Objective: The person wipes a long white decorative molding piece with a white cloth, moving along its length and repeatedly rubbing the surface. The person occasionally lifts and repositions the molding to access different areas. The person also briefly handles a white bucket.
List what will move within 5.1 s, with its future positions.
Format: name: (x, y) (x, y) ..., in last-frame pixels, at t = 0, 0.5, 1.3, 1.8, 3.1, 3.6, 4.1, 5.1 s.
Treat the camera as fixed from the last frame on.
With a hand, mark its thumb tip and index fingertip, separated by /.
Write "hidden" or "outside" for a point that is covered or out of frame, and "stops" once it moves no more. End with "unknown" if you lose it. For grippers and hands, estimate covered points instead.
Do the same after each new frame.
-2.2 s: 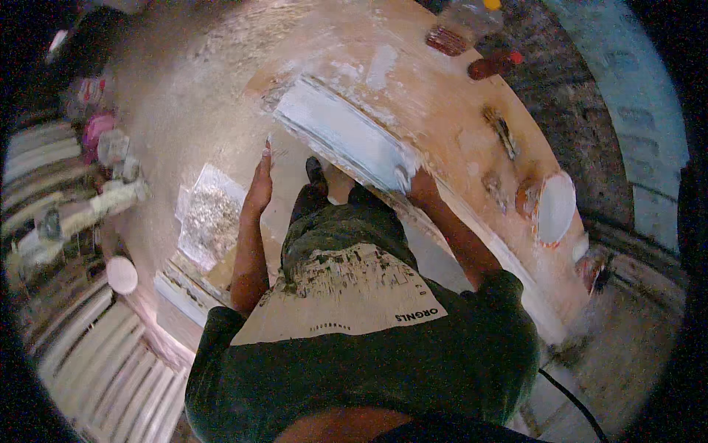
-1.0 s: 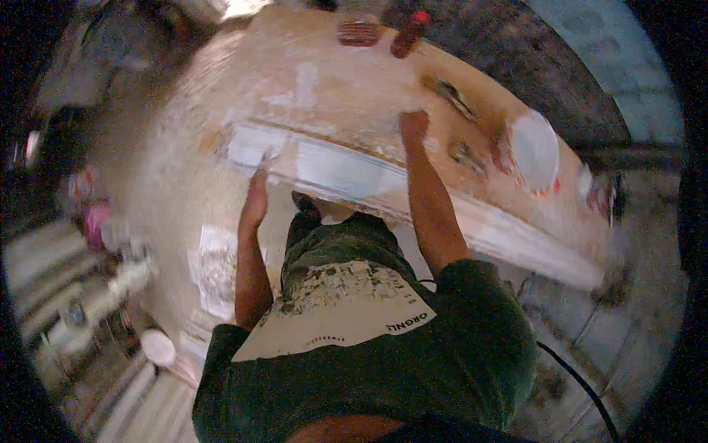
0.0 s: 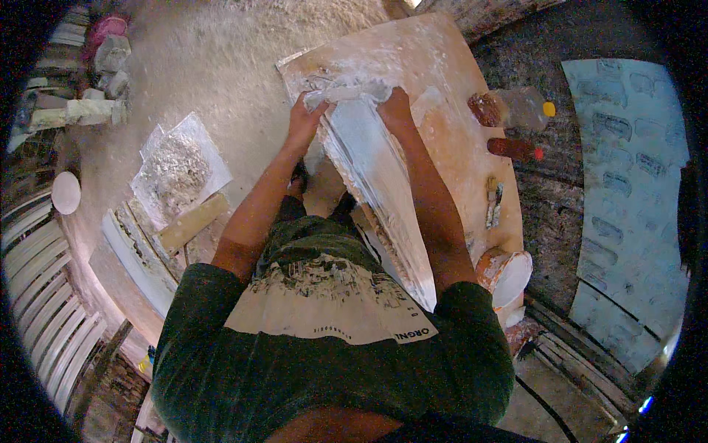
translucent plaster-coated profile scraper: (347, 94) (352, 92) (390, 181) (426, 229) (460, 332) (470, 351) (472, 357) (482, 372)
white plaster-soaked wad: hidden (383, 89) (415, 165) (448, 218) (473, 325) (481, 347) (482, 355) (484, 372)
left hand: (331, 103)/(316, 87) (328, 114)/(329, 106) (370, 197)/(371, 190) (406, 242)/(404, 234) (450, 342)/(447, 334) (461, 358)/(460, 351) (461, 363)/(461, 357) (477, 377)/(477, 374)
right hand: (371, 102)/(376, 92) (373, 102)/(380, 96) (403, 171)/(406, 163) (437, 223)/(440, 213) (468, 327)/(470, 321) (477, 349)/(479, 343) (478, 358)/(480, 353) (483, 372)/(485, 368)

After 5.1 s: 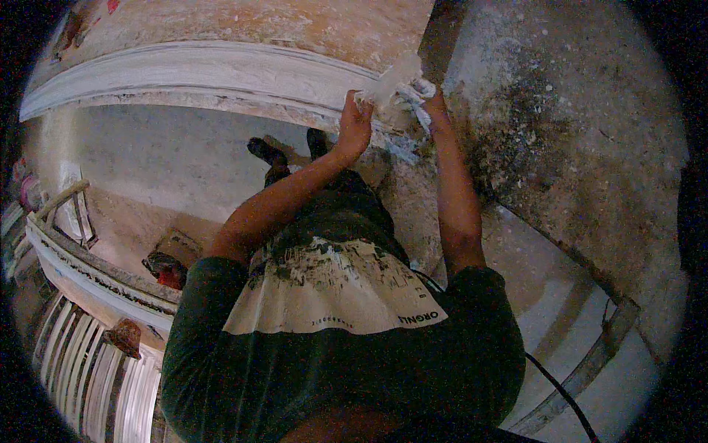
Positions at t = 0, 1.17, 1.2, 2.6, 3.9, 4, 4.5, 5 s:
translucent plaster-coated profile scraper: (389, 84) (137, 138) (132, 143) (79, 137) hidden hidden hidden hidden
white plaster-soaked wad: (418, 93) (244, 71) (251, 71) (251, 36) (90, 48) (90, 39) (76, 49) (92, 62)
left hand: (371, 101)/(365, 94) (160, 159)/(165, 155) (154, 165)/(160, 157) (124, 138)/(129, 131) unknown
right hand: (405, 90)/(403, 80) (276, 99)/(272, 87) (286, 102)/(283, 89) (248, 54)/(241, 37) (86, 53)/(91, 49) (88, 46)/(93, 38) (73, 56)/(78, 45) (86, 77)/(93, 70)

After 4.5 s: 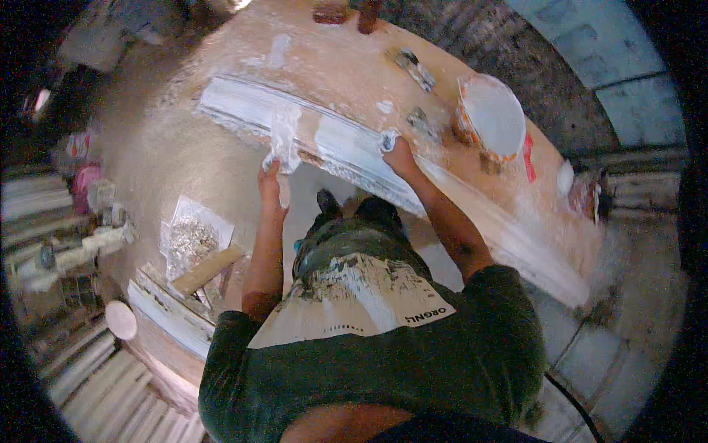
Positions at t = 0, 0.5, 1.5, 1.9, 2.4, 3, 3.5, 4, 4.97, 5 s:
white bucket with orange rim: (490, 116) (490, 116) (490, 116) (490, 116) (490, 116) (490, 116) (490, 116) (491, 121) (493, 146) (501, 149)
translucent plaster-coated profile scraper: (285, 135) (332, 85) (338, 72) stops
white plaster-soaked wad: (388, 141) (411, 180) (433, 187) (441, 195) (444, 177) (482, 140) hidden hidden hidden hidden
left hand: (282, 158)/(282, 152) (325, 96)/(327, 93) (384, 111)/(371, 85) (381, 106)/(366, 87) (347, 88)/(345, 86) (179, 208)/(173, 214) (431, 114)/(421, 104) (459, 113)/(452, 98) (485, 152)/(487, 135) (491, 155)/(493, 137)
right hand: (385, 150)/(389, 137) (407, 197)/(412, 192) (424, 200)/(431, 192) (430, 203)/(438, 188) (436, 181)/(438, 169) (474, 136)/(477, 128) (458, 131)/(462, 131) (448, 134)/(451, 134) (467, 140)/(469, 132) (469, 140)/(472, 132)

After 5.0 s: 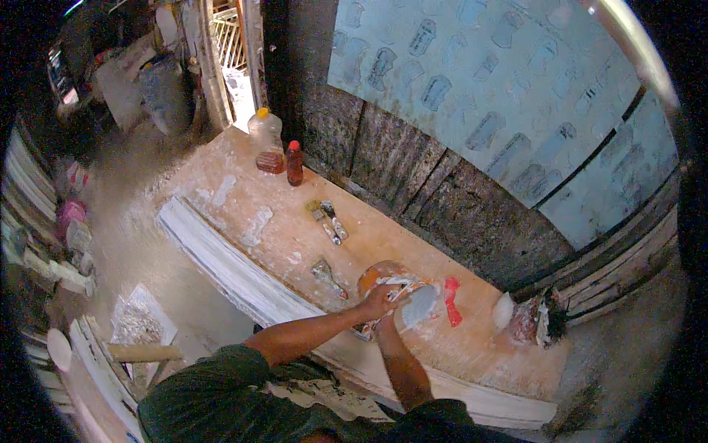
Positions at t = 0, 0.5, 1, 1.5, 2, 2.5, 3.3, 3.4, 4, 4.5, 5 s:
white bucket with orange rim: (398, 297) (286, 285) (135, 292) (112, 284) (110, 240) (96, 222) (112, 214) (110, 213) (112, 213) (111, 213) (101, 238)
white plaster-soaked wad: hidden (352, 295) (264, 261) (192, 201) (203, 201) (177, 187) (201, 227) (196, 234) (182, 204) (162, 257) (195, 215)
left hand: (391, 303)/(395, 285) (265, 289)/(253, 268) (136, 324)/(134, 322) (117, 321)/(115, 317) (121, 269)/(118, 267) (116, 239)/(114, 223) (135, 227)/(129, 217) (132, 226)/(127, 215) (134, 229)/(130, 213) (134, 231)/(132, 222) (107, 264)/(107, 258)
right hand: (368, 291)/(374, 282) (330, 288)/(333, 286) (261, 252)/(261, 246) (192, 208)/(195, 204) (202, 207)/(200, 203) (177, 196)/(173, 184) (195, 227)/(197, 228) (187, 230)/(190, 234) (185, 215)/(191, 211) (152, 232)/(147, 240) (186, 212)/(186, 211)

